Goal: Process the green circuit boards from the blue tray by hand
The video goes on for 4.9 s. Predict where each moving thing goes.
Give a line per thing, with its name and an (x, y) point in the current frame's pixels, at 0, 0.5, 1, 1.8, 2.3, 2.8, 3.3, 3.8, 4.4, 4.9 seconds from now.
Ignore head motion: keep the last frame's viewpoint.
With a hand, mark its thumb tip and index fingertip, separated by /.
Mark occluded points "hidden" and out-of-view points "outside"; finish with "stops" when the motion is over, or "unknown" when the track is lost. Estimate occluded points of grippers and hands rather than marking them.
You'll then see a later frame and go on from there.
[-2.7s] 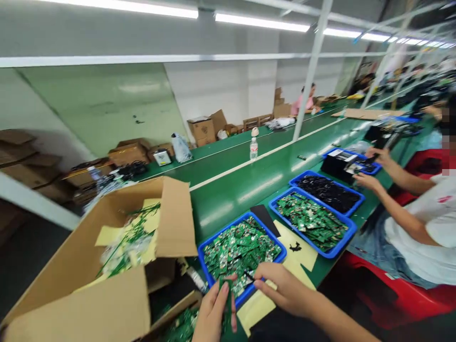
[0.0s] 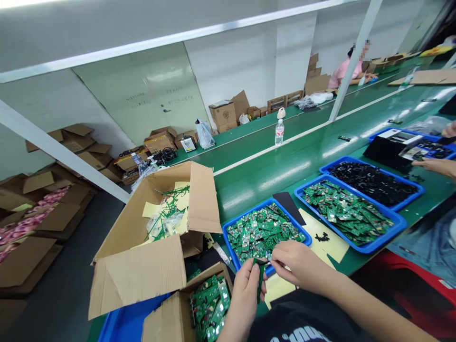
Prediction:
green circuit board: (259, 277) (253, 274) (247, 270) (261, 289) (260, 280) (269, 279) (255, 273) (266, 263) (265, 273) (264, 273)
thin black strip: (264, 261) hidden hidden (264, 262) (262, 265) (254, 253) (248, 244) (276, 292) (271, 282) (267, 273)
right hand: (275, 259)/(279, 269) (271, 255)/(268, 257) (270, 264)/(257, 232) (276, 259)/(269, 265) (276, 256)/(273, 267) (270, 259)/(263, 268) (289, 241)/(280, 223) (272, 272)/(278, 287) (271, 285)/(283, 306) (266, 274)/(275, 283)

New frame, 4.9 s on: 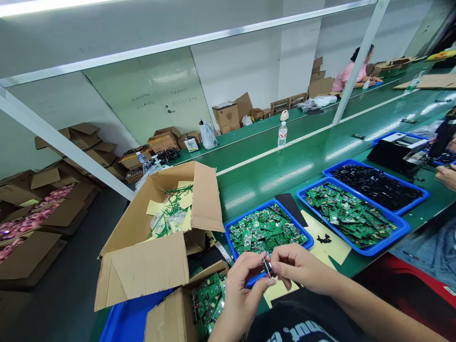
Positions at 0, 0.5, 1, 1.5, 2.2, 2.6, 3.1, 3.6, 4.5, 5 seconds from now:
green circuit board: (267, 268) (259, 260) (269, 272) (274, 283) (259, 260) hidden hidden hidden (262, 268) (261, 266)
thin black strip: (269, 268) (264, 266) (266, 260) (271, 265) (280, 260) (275, 265) (269, 272) (263, 278) (281, 269) (276, 268)
left hand: (272, 284)/(268, 261) (263, 273)/(257, 253) (269, 281)/(268, 255) (273, 283)/(280, 271) (254, 266)/(264, 254) (248, 266)/(260, 256) (245, 264)/(260, 249) (243, 257)/(254, 240) (246, 273)/(264, 263) (263, 269)/(268, 267)
right hand: (269, 268)/(277, 279) (269, 261)/(269, 269) (277, 247)/(271, 251) (280, 247)/(270, 257) (278, 246)/(276, 269) (268, 269)/(276, 279) (269, 269)/(276, 280) (260, 277)/(262, 290) (267, 261)/(274, 268) (265, 257)/(257, 238)

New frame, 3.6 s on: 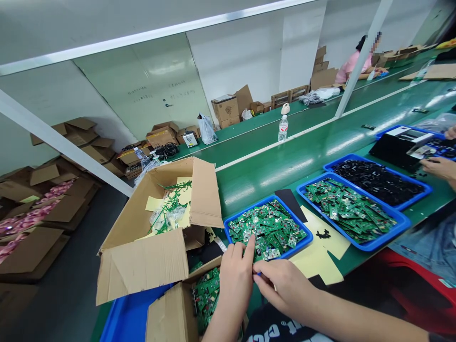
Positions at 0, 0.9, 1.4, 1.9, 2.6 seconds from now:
thin black strip: (262, 276) (280, 267) (275, 266) (270, 265) (279, 268)
left hand: (242, 255)/(253, 237) (245, 270)/(263, 260) (262, 267)/(267, 265) (259, 268)/(270, 268) (254, 272)/(267, 273)
right hand: (259, 275)/(261, 287) (266, 259)/(273, 265) (264, 254)/(256, 235) (269, 266)/(267, 266) (270, 265)/(266, 260)

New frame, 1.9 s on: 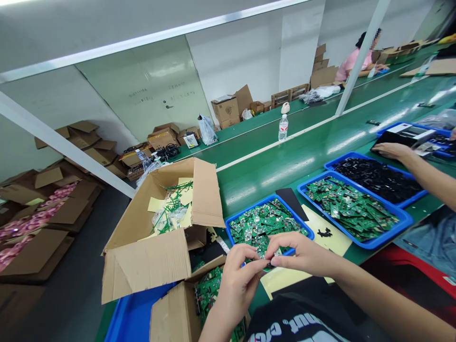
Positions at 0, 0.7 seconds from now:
thin black strip: (270, 262) (279, 265)

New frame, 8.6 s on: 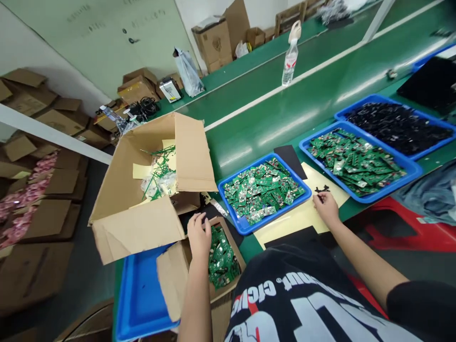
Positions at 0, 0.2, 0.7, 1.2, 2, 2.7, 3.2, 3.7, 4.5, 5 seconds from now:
green circuit board: hidden hidden hidden hidden hidden hidden hidden (244, 204) (259, 233) (247, 232)
thin black strip: (319, 197) (317, 197) (317, 198) (317, 199) (317, 198) (315, 197) (318, 195) (307, 198) (267, 220) (262, 221)
left hand: (207, 220)/(206, 215) (203, 222)/(200, 220) (206, 222)/(204, 223) (206, 221)/(204, 223) (206, 222)/(204, 223) (231, 210)/(229, 205) (244, 205)/(240, 203) (244, 213)/(247, 217) (269, 243)/(269, 237) (259, 233)/(258, 230)
right hand: (312, 193)/(314, 196) (311, 196)/(315, 197) (310, 197)/(315, 197) (310, 197)/(315, 197) (310, 197)/(314, 197) (312, 198)/(312, 196) (311, 192)/(313, 194) (299, 199)/(306, 198) (262, 231)/(261, 218) (265, 234)/(257, 219)

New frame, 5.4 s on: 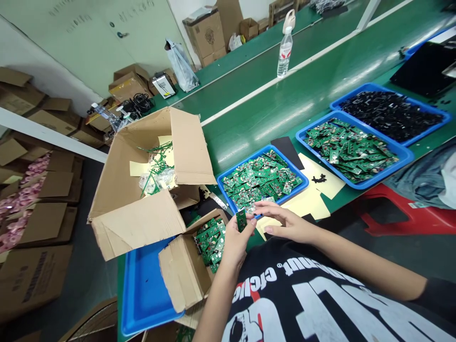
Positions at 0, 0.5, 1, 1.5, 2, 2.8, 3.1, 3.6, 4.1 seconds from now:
left hand: (258, 219)/(252, 218) (262, 220)/(258, 227) (256, 219)/(252, 224) (257, 223)/(255, 227) (249, 216)/(250, 217) (258, 219)/(253, 226) (258, 220)/(255, 226) (245, 213)/(251, 219) (249, 217)/(253, 206)
right hand: (265, 232)/(252, 216) (266, 221)/(257, 216) (264, 218)/(252, 213) (267, 217)/(257, 205) (271, 219)/(257, 214) (269, 216)/(255, 212) (263, 223)/(259, 226) (265, 222)/(269, 230) (263, 216)/(266, 221)

